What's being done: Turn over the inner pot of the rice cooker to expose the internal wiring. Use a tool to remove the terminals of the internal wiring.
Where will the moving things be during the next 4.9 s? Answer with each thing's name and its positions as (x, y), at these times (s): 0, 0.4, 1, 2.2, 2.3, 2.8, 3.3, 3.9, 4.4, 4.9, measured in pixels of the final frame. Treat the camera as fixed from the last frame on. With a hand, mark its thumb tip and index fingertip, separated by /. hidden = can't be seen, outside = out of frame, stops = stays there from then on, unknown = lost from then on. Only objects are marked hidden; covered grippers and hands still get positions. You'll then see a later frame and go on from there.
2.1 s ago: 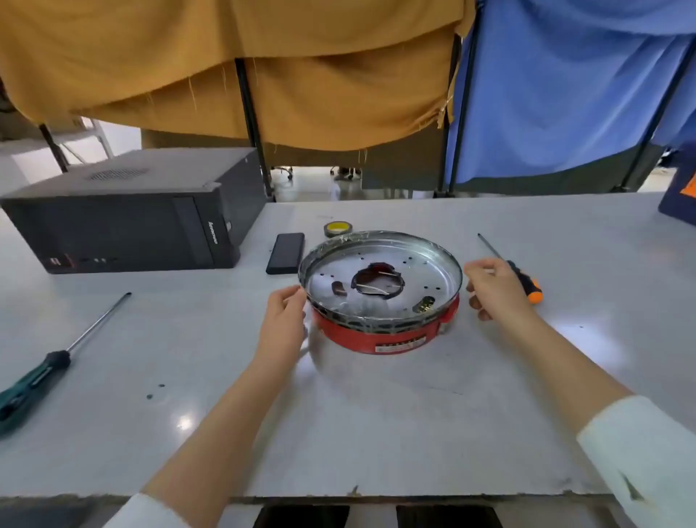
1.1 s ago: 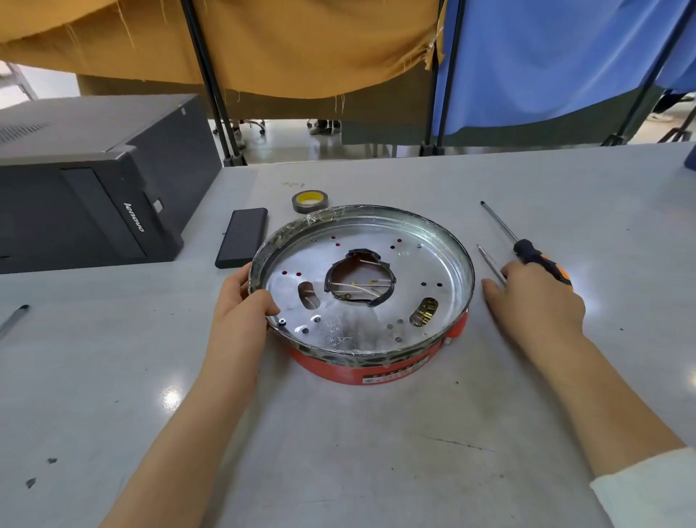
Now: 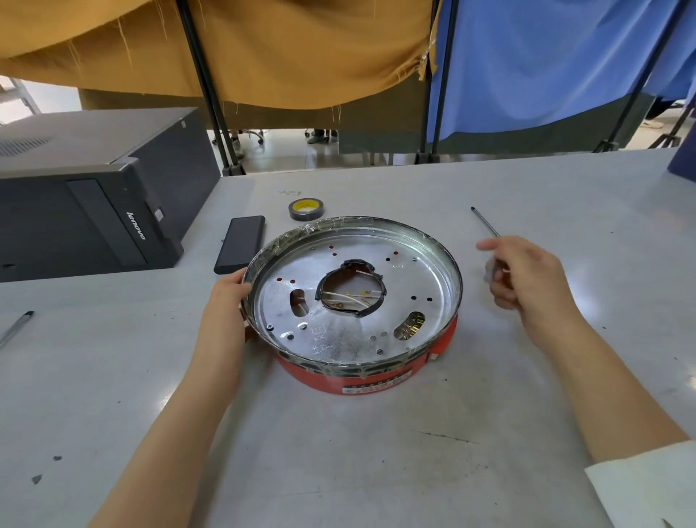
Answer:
red and metal rice cooker inner pot: (352, 302) (354, 301) (361, 302) (385, 330) (389, 367) (422, 425) (392, 421) (402, 422) (424, 425) (420, 425)
slim silver precision screwdriver: (493, 270) (508, 270) (540, 310) (546, 246) (536, 248) (471, 241) (478, 280) (439, 248) (383, 271) (377, 283)
left hand: (262, 298)/(279, 280) (258, 289)/(270, 293) (214, 260)/(263, 278) (197, 236)/(254, 281) (213, 209)/(253, 237) (389, 289)/(370, 296) (328, 310)/(303, 350) (340, 280)/(355, 283) (346, 284)/(366, 289) (346, 284)/(366, 289)
right hand: (498, 253)/(474, 248) (472, 247)/(487, 257) (465, 355)/(519, 295) (466, 250)/(500, 262) (446, 271)/(490, 274) (406, 275)/(434, 259) (455, 314)/(458, 290) (389, 243)/(409, 252) (349, 271)/(363, 277) (349, 303)/(351, 290)

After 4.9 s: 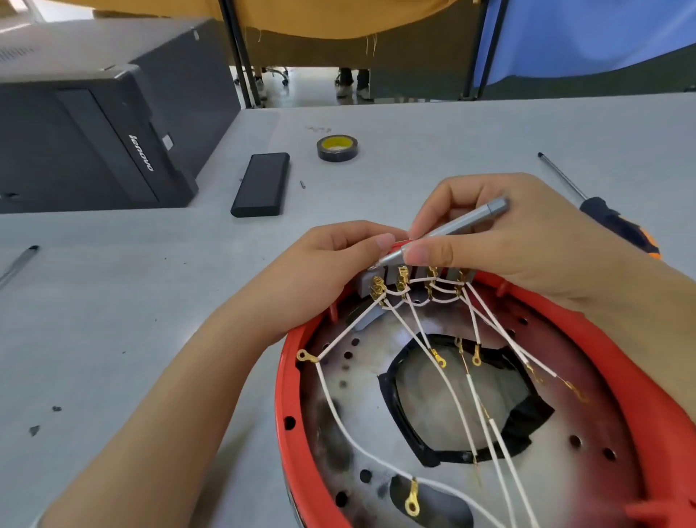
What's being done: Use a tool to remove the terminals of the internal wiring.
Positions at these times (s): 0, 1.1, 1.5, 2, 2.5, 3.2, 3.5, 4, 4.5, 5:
slim silver precision screwdriver: (444, 232) (411, 223) (389, 206) (406, 218) (385, 203) (383, 202) (396, 210) (383, 203) (396, 204) (388, 203)
left hand: (393, 233)/(420, 242) (395, 234)/(414, 252) (391, 231)/(408, 265) (380, 221)/(391, 256) (375, 222)/(400, 256) (378, 223)/(401, 257) (381, 221)/(408, 262) (378, 224)/(405, 254) (379, 226)/(404, 263) (379, 226)/(408, 260)
right hand: (407, 256)/(405, 240) (386, 232)/(378, 241) (369, 206)/(368, 219) (384, 225)/(376, 234) (366, 209)/(365, 223) (364, 204)/(363, 221) (373, 218)/(370, 231) (362, 205)/(364, 222) (380, 206)/(377, 224) (372, 200)/(372, 223)

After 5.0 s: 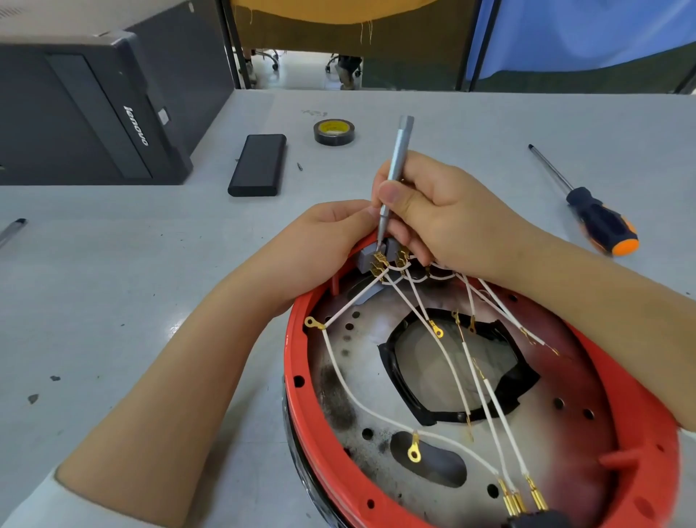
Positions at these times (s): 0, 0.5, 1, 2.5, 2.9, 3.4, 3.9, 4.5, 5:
slim silver precision screwdriver: (393, 182) (401, 182) (406, 178) (381, 183) (381, 182) (377, 182) (368, 186) (358, 188) (382, 182)
left hand: (381, 207)/(408, 240) (380, 204)/(404, 234) (381, 206)/(408, 237) (381, 209)/(400, 245) (376, 207)/(394, 241) (376, 210)/(403, 243) (377, 210)/(399, 240) (374, 209)/(391, 237) (379, 201)/(413, 227)
right hand: (376, 179)/(376, 200) (385, 183)/(381, 201) (389, 176)/(384, 195) (364, 185)/(366, 205) (363, 184)/(366, 204) (360, 186)/(364, 205) (349, 183)/(356, 209) (340, 184)/(350, 215) (369, 180)/(368, 207)

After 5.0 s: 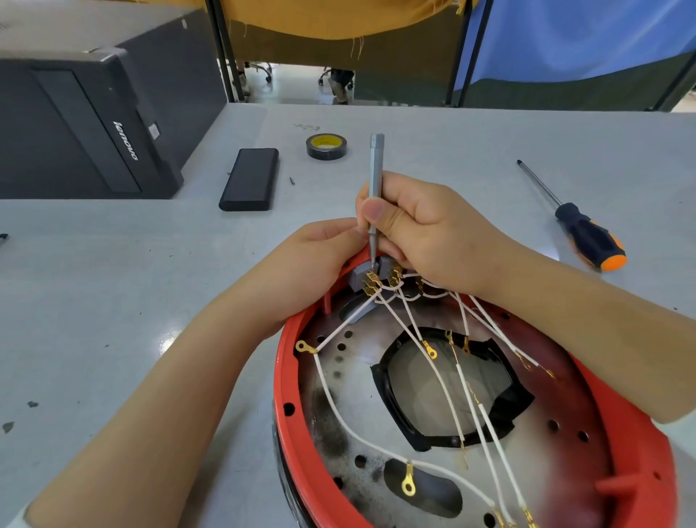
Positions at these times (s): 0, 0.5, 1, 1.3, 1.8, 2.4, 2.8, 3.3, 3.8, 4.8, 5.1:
red and metal rice cooker inner pot: (465, 404) (466, 405) (461, 409) (463, 435) stops
slim silver precision screwdriver: (374, 200) (359, 205) (426, 195) (426, 214) (413, 230) (398, 213) (397, 212) (390, 220) (376, 213) stops
left hand: (371, 219)/(405, 245) (370, 222)/(396, 251) (386, 237)/(406, 252) (389, 242)/(402, 272) (383, 240)/(396, 275) (386, 238)/(406, 266) (381, 238)/(393, 272) (376, 238)/(377, 285) (383, 244)/(407, 266) (378, 243)/(403, 264) (376, 245)/(405, 264)
right hand: (361, 199)/(361, 225) (343, 199)/(350, 231) (398, 186)/(403, 217) (399, 208)/(393, 238) (381, 225)/(382, 244) (371, 205)/(372, 233) (370, 207)/(372, 230) (363, 218)/(363, 234) (348, 201)/(361, 239) stops

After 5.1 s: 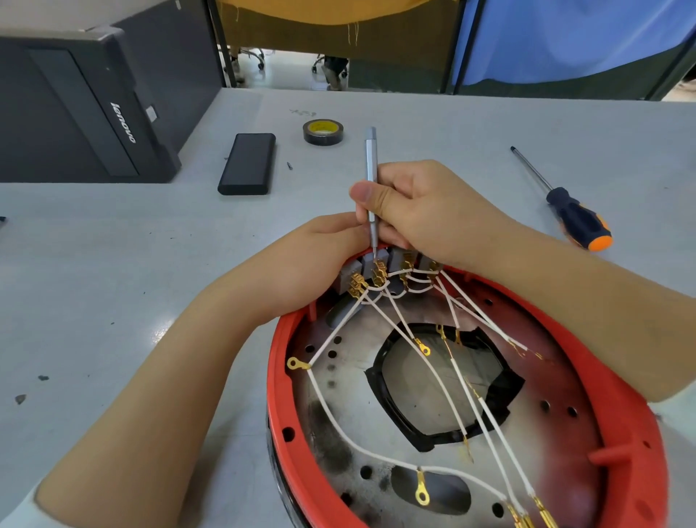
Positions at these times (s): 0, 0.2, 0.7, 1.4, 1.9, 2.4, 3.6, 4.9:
slim silver precision screwdriver: (372, 194) (390, 186) (375, 194) (389, 190) (394, 190) (383, 192) (392, 189) (392, 184)
left hand: (374, 224)/(402, 241) (377, 218)/(398, 243) (374, 226)/(400, 246) (380, 216)/(410, 237) (382, 212)/(411, 230) (374, 216)/(400, 239) (380, 213)/(405, 238) (383, 220)/(414, 234)
right hand: (346, 179)/(358, 218) (368, 176)/(373, 210) (348, 179)/(361, 220) (364, 177)/(371, 218) (373, 177)/(377, 215) (358, 179)/(365, 220) (367, 179)/(374, 216) (370, 169)/(378, 210)

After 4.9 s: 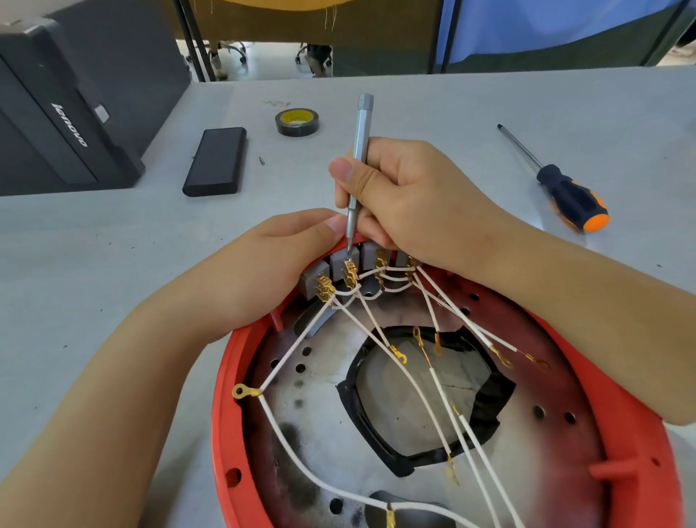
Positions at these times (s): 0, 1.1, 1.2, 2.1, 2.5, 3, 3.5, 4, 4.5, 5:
red and metal rice cooker inner pot: (442, 412) (452, 418) (452, 419) (455, 419) stops
slim silver precision screwdriver: (357, 172) (397, 178) (396, 178) (392, 180) (374, 206) (391, 179) (380, 180) (391, 179) (395, 175) (372, 183)
left hand: (350, 214)/(387, 228) (389, 193)/(415, 238) (385, 195)/(407, 239) (378, 194)/(397, 237) (369, 208)/(384, 244) (379, 193)/(392, 237) (379, 196)/(393, 234) (384, 192)/(397, 238) (382, 195)/(401, 233) (374, 199)/(399, 229)
right hand: (330, 157)/(342, 203) (370, 171)/(369, 208) (369, 171)/(367, 209) (364, 176)/(363, 206) (344, 202)/(349, 212) (361, 176)/(363, 206) (351, 162)/(358, 208) (363, 168)/(364, 210) (368, 166)/(369, 206) (341, 167)/(355, 212)

